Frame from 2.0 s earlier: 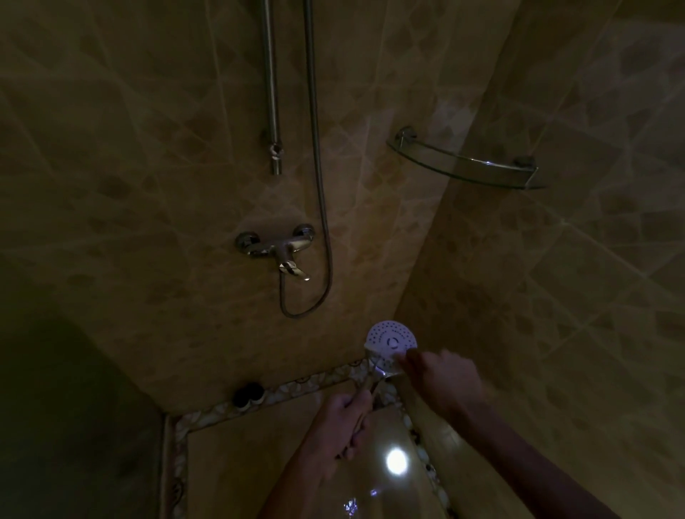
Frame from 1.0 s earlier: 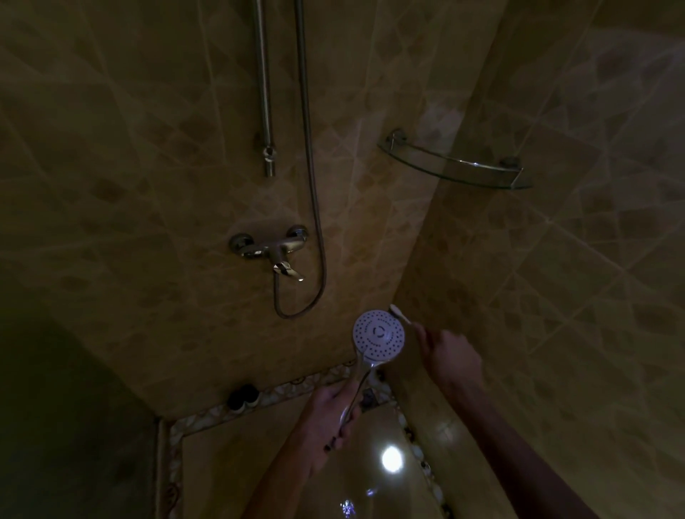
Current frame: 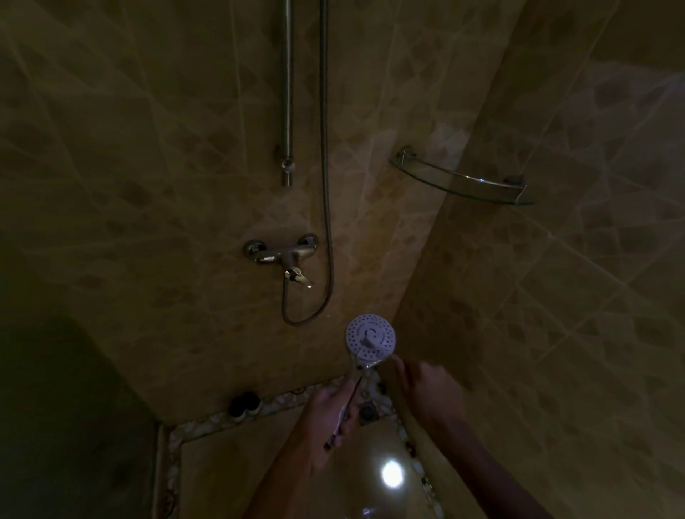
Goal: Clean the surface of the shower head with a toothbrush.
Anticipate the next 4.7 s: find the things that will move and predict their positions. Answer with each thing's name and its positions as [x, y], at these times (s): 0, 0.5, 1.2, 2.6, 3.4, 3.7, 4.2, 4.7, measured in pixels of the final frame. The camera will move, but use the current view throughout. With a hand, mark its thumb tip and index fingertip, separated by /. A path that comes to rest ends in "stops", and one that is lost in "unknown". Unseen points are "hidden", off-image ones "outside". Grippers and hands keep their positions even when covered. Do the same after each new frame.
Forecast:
toothbrush with dark bristles: [391, 355] [385, 370] [407, 338] [416, 336] [439, 359] [392, 378] [383, 373] [402, 364]
right hand: [394, 358]/[403, 371] [393, 375]/[401, 376] [416, 337]/[418, 350] [421, 337]/[425, 344] [443, 362]/[439, 370] [404, 381]/[407, 389] [392, 380]/[402, 386] [409, 370]/[411, 375]

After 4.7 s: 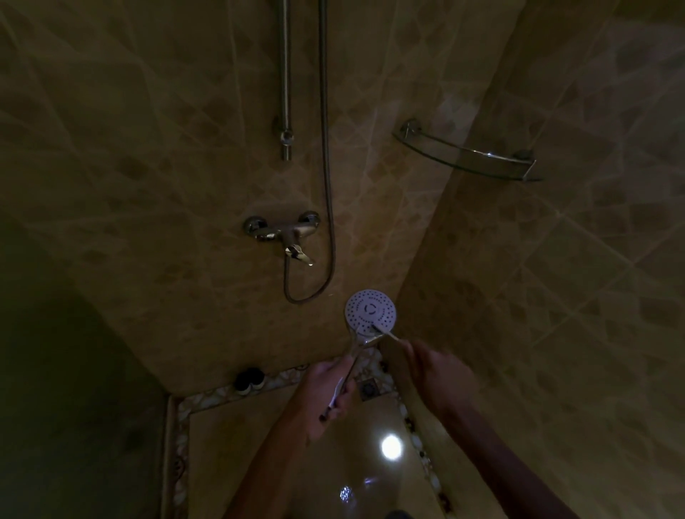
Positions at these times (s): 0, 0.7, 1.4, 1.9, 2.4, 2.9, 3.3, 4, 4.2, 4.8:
chrome handheld shower head: [364, 332] [357, 322] [358, 320] [348, 321] [351, 323] [358, 323] [360, 324] [359, 329] [355, 333] [353, 333]
toothbrush with dark bristles: [398, 340] [395, 313] [386, 285] [366, 300] [366, 308] [385, 287] [395, 290] [387, 295] [367, 322] [393, 309]
left hand: [353, 359]/[355, 371] [347, 349]/[352, 366] [345, 345]/[341, 370] [339, 346]/[338, 370] [340, 345]/[339, 374] [345, 345]/[342, 374] [345, 347]/[342, 375] [347, 352]/[343, 378] [343, 353]/[341, 383] [338, 358]/[335, 384]
right hand: [405, 346]/[408, 351] [401, 316]/[406, 326] [390, 279]/[402, 290] [369, 291]/[384, 303] [371, 295]/[385, 304] [386, 278]/[401, 292] [396, 284]/[410, 298] [389, 290]/[405, 302] [370, 314]/[386, 324] [396, 309]/[406, 324]

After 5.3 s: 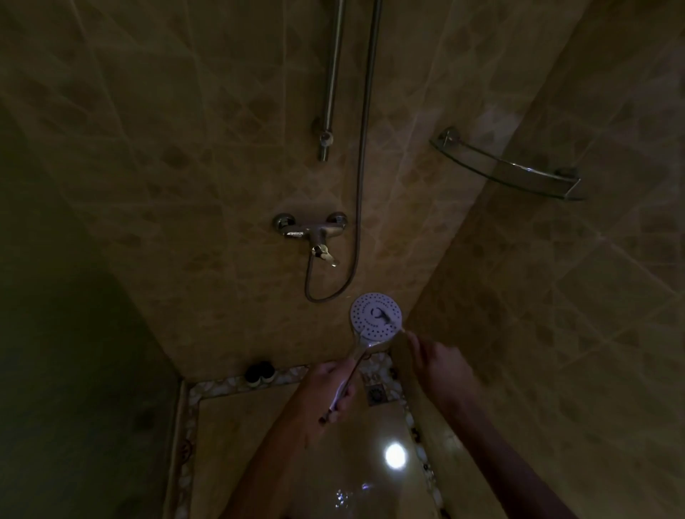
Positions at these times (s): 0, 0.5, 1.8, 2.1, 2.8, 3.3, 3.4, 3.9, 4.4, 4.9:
chrome handheld shower head: [368, 335] [363, 334] [369, 323] [369, 323] [383, 331] [383, 336] [379, 336] [375, 335] [371, 333] [370, 337]
toothbrush with dark bristles: [404, 331] [396, 339] [414, 321] [413, 323] [419, 314] [409, 313] [394, 334] [395, 314] [405, 294] [391, 315]
left hand: [355, 360]/[354, 384] [352, 358]/[351, 379] [356, 346]/[355, 371] [358, 344]/[358, 370] [369, 352]/[365, 378] [370, 356]/[367, 382] [366, 356]/[363, 383] [361, 356]/[359, 377] stops
right hand: [409, 335]/[415, 347] [402, 345]/[407, 356] [419, 325]/[424, 337] [420, 327]/[424, 335] [425, 315]/[433, 332] [415, 308]/[422, 321] [401, 327]/[412, 337] [400, 306]/[410, 315] [409, 290]/[418, 299] [397, 311]/[406, 318]

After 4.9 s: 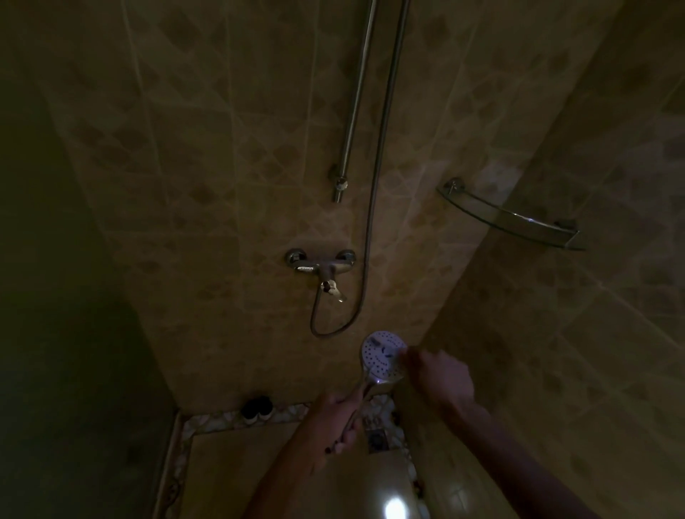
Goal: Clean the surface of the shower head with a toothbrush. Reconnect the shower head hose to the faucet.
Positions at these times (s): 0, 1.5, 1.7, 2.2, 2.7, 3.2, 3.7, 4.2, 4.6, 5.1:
chrome handheld shower head: [376, 373] [375, 367] [376, 368] [376, 369] [394, 347] [411, 276] [427, 253] [400, 188] [333, 70] [310, 22]
toothbrush with dark bristles: [397, 353] [420, 363] [403, 381] [411, 391] [483, 312] [535, 204] [521, 214] [521, 211] hidden hidden
flexible metal shower hose: [371, 208] [371, 208] [371, 208] [371, 208] [371, 208] [371, 208] [371, 208] [371, 208] [371, 208] [385, 192]
left hand: [364, 388]/[361, 417] [364, 392]/[360, 418] [362, 394]/[362, 418] [361, 396]/[366, 416] [379, 376]/[378, 401] [402, 302]/[401, 318] [417, 275]/[421, 291] [408, 217]/[404, 241] [326, 114]/[337, 128] [305, 72]/[316, 89]
right hand: [403, 349]/[412, 357] [429, 368]/[430, 381] [412, 388]/[418, 398] [421, 397]/[424, 403] [489, 313]/[492, 331] [551, 221]/[549, 221] [535, 219]/[536, 219] [495, 186]/[497, 187] [421, 53]/[418, 52] outside

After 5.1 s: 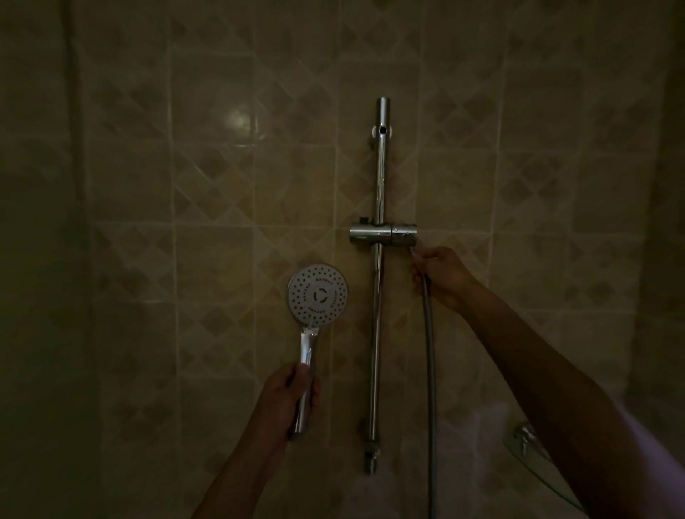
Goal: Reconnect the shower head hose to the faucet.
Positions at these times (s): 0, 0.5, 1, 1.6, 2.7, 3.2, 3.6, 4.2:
chrome handheld shower head: [312, 320] [318, 329] [328, 372] outside outside outside outside outside
flexible metal shower hose: [432, 455] [431, 424] outside outside outside outside outside outside
left hand: [308, 365]/[320, 378] [316, 374]/[328, 386] [324, 421]/[336, 432] outside outside outside outside outside
right hand: [413, 256]/[410, 266] [432, 210]/[427, 217] [430, 307]/[417, 314] outside outside outside outside outside

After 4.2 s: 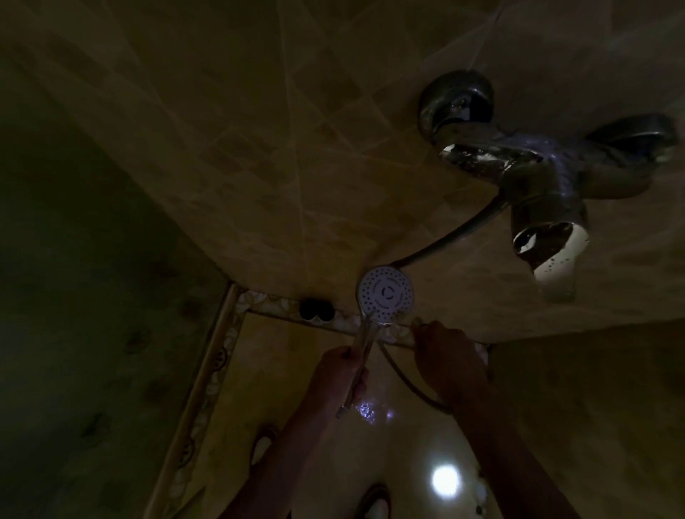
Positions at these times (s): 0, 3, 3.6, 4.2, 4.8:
flexible metal shower hose: [412, 388] [406, 389] [401, 410] [408, 401] [404, 404]
left hand: [360, 350]/[364, 368] [365, 351]/[354, 380] [367, 355]/[355, 386] stops
right hand: [422, 333]/[419, 333] [414, 350]/[416, 347] [411, 347]/[412, 343] [399, 330]/[401, 329] [408, 331]/[415, 336]

